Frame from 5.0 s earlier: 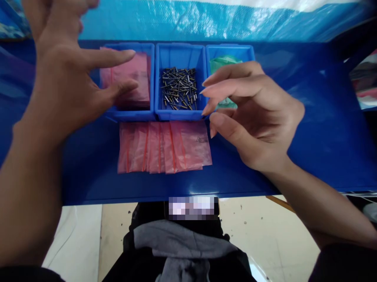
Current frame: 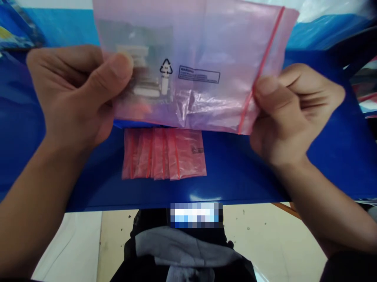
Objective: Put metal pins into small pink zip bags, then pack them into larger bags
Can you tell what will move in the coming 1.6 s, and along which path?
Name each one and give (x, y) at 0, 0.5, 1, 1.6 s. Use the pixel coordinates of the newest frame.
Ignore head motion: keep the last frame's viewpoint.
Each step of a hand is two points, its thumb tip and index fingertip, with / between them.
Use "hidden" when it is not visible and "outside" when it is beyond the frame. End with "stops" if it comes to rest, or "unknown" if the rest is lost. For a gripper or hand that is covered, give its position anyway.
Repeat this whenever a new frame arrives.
pink zip bag: (191, 67) (170, 80) (130, 75) (135, 80)
right hand: (257, 83)/(252, 113) (214, 148)/(205, 88) (217, 122)/(209, 103) (193, 150)/(182, 148)

